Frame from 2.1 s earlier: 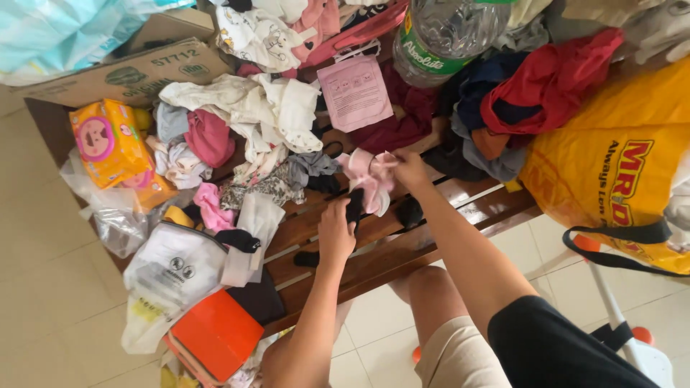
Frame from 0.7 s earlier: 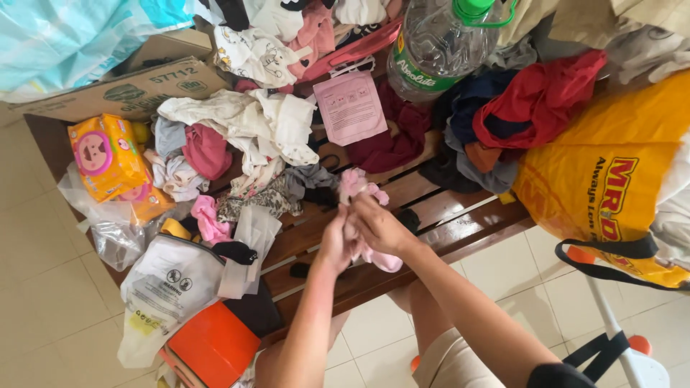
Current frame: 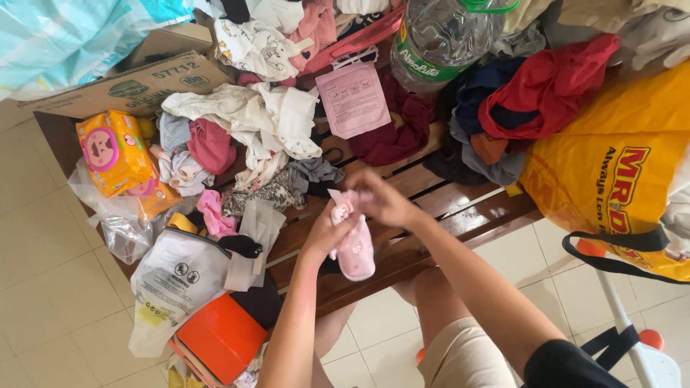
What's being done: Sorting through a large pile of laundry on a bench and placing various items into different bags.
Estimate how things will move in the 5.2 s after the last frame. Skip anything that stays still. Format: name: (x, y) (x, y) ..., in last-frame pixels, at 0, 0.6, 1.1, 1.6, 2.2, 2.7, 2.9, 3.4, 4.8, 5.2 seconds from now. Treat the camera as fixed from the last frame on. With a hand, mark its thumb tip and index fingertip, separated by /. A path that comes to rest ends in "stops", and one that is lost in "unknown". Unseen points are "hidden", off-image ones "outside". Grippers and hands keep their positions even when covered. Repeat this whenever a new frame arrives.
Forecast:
pale pink frilly baby socks: (353, 237) (366, 226) (626, 319) outside outside outside outside outside (231, 370) (231, 370)
maroon garment: (399, 129) (460, 189) (596, 249) outside outside stops
left hand: (357, 221)/(352, 199) (364, 220)/(361, 215) (639, 325)/(640, 307) outside outside outside outside outside outside outside
right hand: (356, 204)/(350, 190) (530, 156)/(489, 125) outside outside outside outside outside outside outside outside

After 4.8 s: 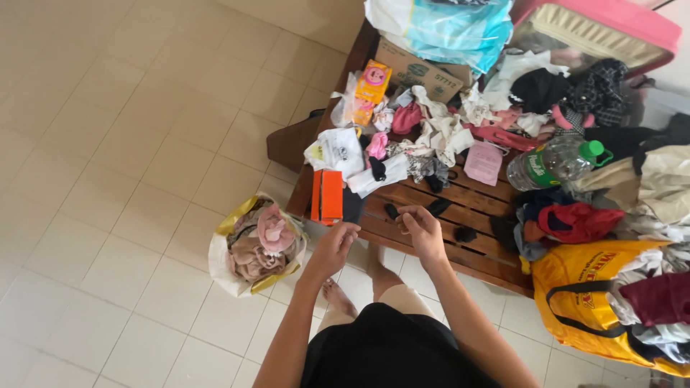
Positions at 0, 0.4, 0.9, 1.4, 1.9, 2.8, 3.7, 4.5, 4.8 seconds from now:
cream floral garment: (413, 149) (413, 149) (405, 140) (396, 132) (379, 149) (338, 119) (417, 153) (479, 142) (505, 146)
black garment: hidden hidden hidden hidden (374, 165) hidden hidden (459, 177) (478, 184)
white face mask: hidden hidden (439, 129) (395, 118) (366, 131) (369, 132) (363, 142) stops
left hand: (349, 235)/(355, 228) (371, 192)/(377, 186) (369, 158)/(376, 150) (382, 154)/(381, 140) (377, 141)/(373, 128) (359, 118)/(353, 111) (401, 149)/(399, 143) (453, 104)/(455, 100) (512, 116)/(515, 115)
right hand: (405, 215)/(399, 211) (413, 184)/(411, 177) (401, 148)/(401, 138) (391, 141)/(389, 136) (417, 156)/(418, 148) (402, 123)/(399, 118) (438, 151)/(438, 144) (517, 171)/(533, 163) (518, 173)/(537, 153)

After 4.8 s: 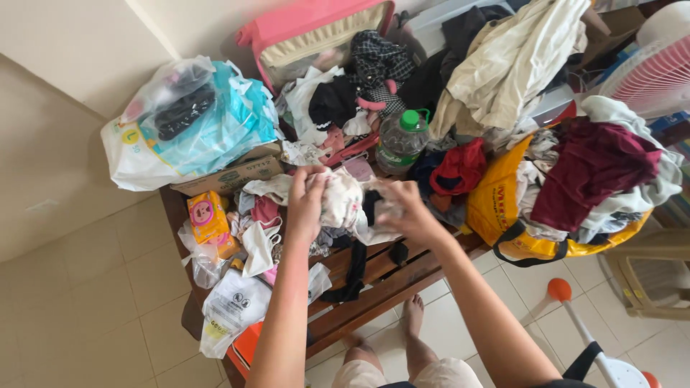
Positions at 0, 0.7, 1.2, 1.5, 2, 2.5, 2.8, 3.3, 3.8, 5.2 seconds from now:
cream floral garment: (345, 203) (310, 195) (327, 193) (445, 173) (584, 141) (590, 135) (579, 137) hidden hidden hidden
black garment: (373, 205) (456, 184) (475, 140) (458, 163) stops
small black cloth: (330, 229) (330, 229) (330, 229) (330, 229) (330, 229) (330, 229) (330, 229) (330, 229) (297, 228) (291, 261)
gray sock: (311, 215) (311, 215) (311, 215) (311, 215) (311, 215) (311, 215) (311, 215) (311, 215) (288, 235) (361, 254)
left hand: (322, 176)/(324, 172) (252, 179)/(255, 173) (317, 173)/(318, 169) (429, 169)/(434, 163) (528, 162)/(535, 146) (448, 163)/(453, 157) (354, 201)/(357, 199) (284, 269)/(286, 266) (276, 263)/(279, 262) (282, 257)/(284, 253)
right hand: (378, 218)/(376, 184) (513, 156)/(511, 151) (526, 135)/(531, 130) (464, 208)/(477, 162) (618, 144)/(601, 131) (606, 169)/(605, 157) (480, 180)/(472, 174) (355, 241)/(344, 232) (303, 253)/(293, 247) (372, 257)/(369, 250)

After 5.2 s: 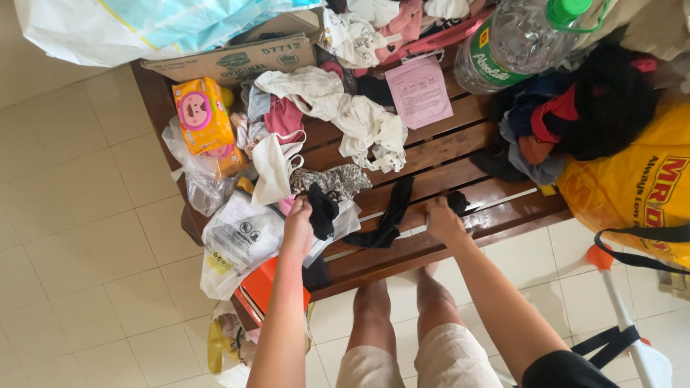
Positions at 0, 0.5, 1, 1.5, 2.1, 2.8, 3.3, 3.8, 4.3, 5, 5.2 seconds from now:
small black cloth: (321, 209) (314, 220) (290, 217) (274, 213) (276, 209) (326, 203) (306, 235) (299, 275) (308, 230) (207, 254) (230, 301)
gray sock: (418, 213) (411, 215) (412, 203) (390, 214) hidden hidden hidden hidden hidden hidden hidden
long black sock: (390, 218) (390, 218) (390, 218) (373, 235) (389, 222) (529, 187) (515, 198) stops
balled black sock: (457, 202) (457, 202) (457, 202) (457, 202) (457, 202) (555, 194) (551, 203) stops
leopard print cloth: (332, 180) (332, 180) (332, 180) (332, 180) (332, 180) (332, 180) (332, 180) (301, 227) (332, 208) (363, 155) (343, 202)
left hand: (310, 205)/(313, 198) (308, 210)/(306, 210) (277, 218)/(266, 215) (262, 218)/(249, 214) (270, 220)/(259, 219) (323, 211)/(308, 202) (296, 240)/(294, 240) (286, 253)/(290, 246) (320, 226)/(317, 199) (239, 219)/(208, 206) (291, 232)/(248, 200)
right hand: (432, 220)/(429, 207) (424, 211)/(417, 202) (411, 204)/(408, 198) (390, 222)/(388, 212) (408, 241)/(401, 218) (529, 209)/(548, 190) (389, 225)/(384, 207) (326, 269)/(307, 266) (341, 219)/(331, 190) (488, 90)/(429, 66) (526, 168)/(417, 109)

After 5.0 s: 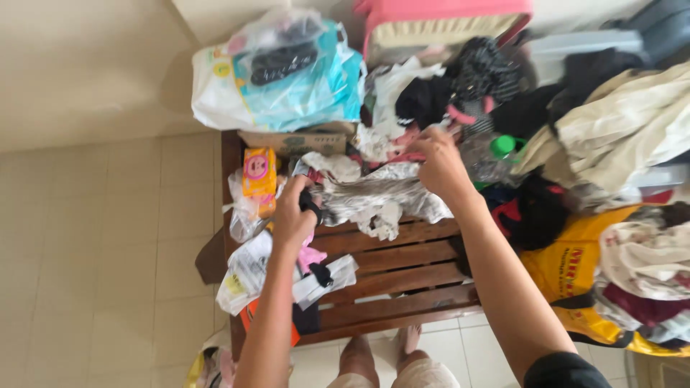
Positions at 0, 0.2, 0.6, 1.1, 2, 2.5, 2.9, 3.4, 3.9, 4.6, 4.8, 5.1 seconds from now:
small black cloth: (309, 202) (342, 187) (427, 209) (630, 251) (451, 248) (343, 248) (314, 228) (314, 226) (307, 220) stops
leopard print cloth: (372, 194) (359, 204) (417, 224) (681, 268) (666, 275) (666, 275) hidden hidden hidden hidden hidden hidden
plain white cloth: (368, 195) (368, 195) (368, 195) (368, 195) (368, 195) (368, 195) (368, 195) (327, 200) (347, 203) (326, 224) (326, 228) (319, 229)
white dotted bib: (382, 221) (382, 221) (382, 221) (382, 221) (382, 221) (382, 221) (382, 221) (382, 221) (382, 221) (382, 221) (371, 212) (345, 208)
left hand: (319, 196)/(310, 186) (358, 181)/(348, 169) (431, 194)/(434, 193) (650, 250)/(653, 247) (446, 253)/(447, 232) (348, 248)/(345, 242) (315, 232)/(318, 224) (321, 230)/(321, 220) (313, 212)/(316, 215) (320, 224)/(324, 223) (319, 221)/(320, 219) (320, 225)/(311, 202)
right hand: (429, 164)/(407, 152) (436, 187)/(399, 159) (443, 249)/(440, 228) outside (468, 242)/(451, 233) (357, 247)/(350, 244) (365, 203)/(367, 195) (339, 205)/(335, 204) (346, 244)/(342, 240) (336, 238)/(329, 238) (374, 223)/(376, 215) (351, 215)/(344, 214)

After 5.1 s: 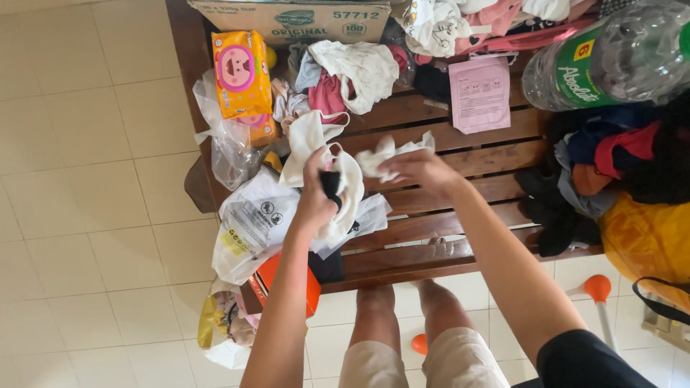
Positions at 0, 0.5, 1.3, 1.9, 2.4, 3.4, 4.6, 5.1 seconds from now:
white face mask: (305, 140) (305, 140) (305, 140) (305, 140) (299, 154) (347, 211) (322, 163) (343, 186)
small black cloth: (330, 185) (313, 194) (312, 190) (291, 223) (281, 230) (293, 252) (272, 252) (268, 280)
plain white cloth: (343, 203) (324, 226) (330, 213) (316, 248) (312, 261) (311, 275) (297, 279) (306, 297)
white dotted bib: (386, 157) (339, 180) (326, 182) (328, 222) (330, 259) hidden hidden hidden
white patterned baby garment: (358, 71) (356, 71) (334, 158) (314, 198) (312, 216) (325, 251) (302, 246) (305, 269)
dusty rose garment: (328, 96) (328, 96) (327, 100) (346, 189) (354, 222) (346, 232) (338, 230) (345, 241)
bright pink cloth: (313, 186) (313, 186) (313, 186) (313, 186) (313, 186) (313, 186) (330, 188) (311, 188)
pale pink and white cloth: (288, 103) (288, 103) (288, 103) (288, 103) (288, 103) (288, 103) (286, 120) (278, 171)
left hand: (344, 194)/(326, 152) (321, 208)/(323, 160) (314, 196)/(296, 144) (299, 225)/(294, 188) (300, 242)/(300, 209) (304, 253)/(301, 216) (291, 244)/(287, 211) (280, 264)/(272, 234)
right hand: (396, 170)/(382, 166) (361, 110)/(355, 95) (339, 183)/(319, 174) (323, 163)/(318, 168) (314, 172)/(302, 160) (327, 177)/(328, 170) (310, 158)/(292, 142) (343, 178)/(335, 168)

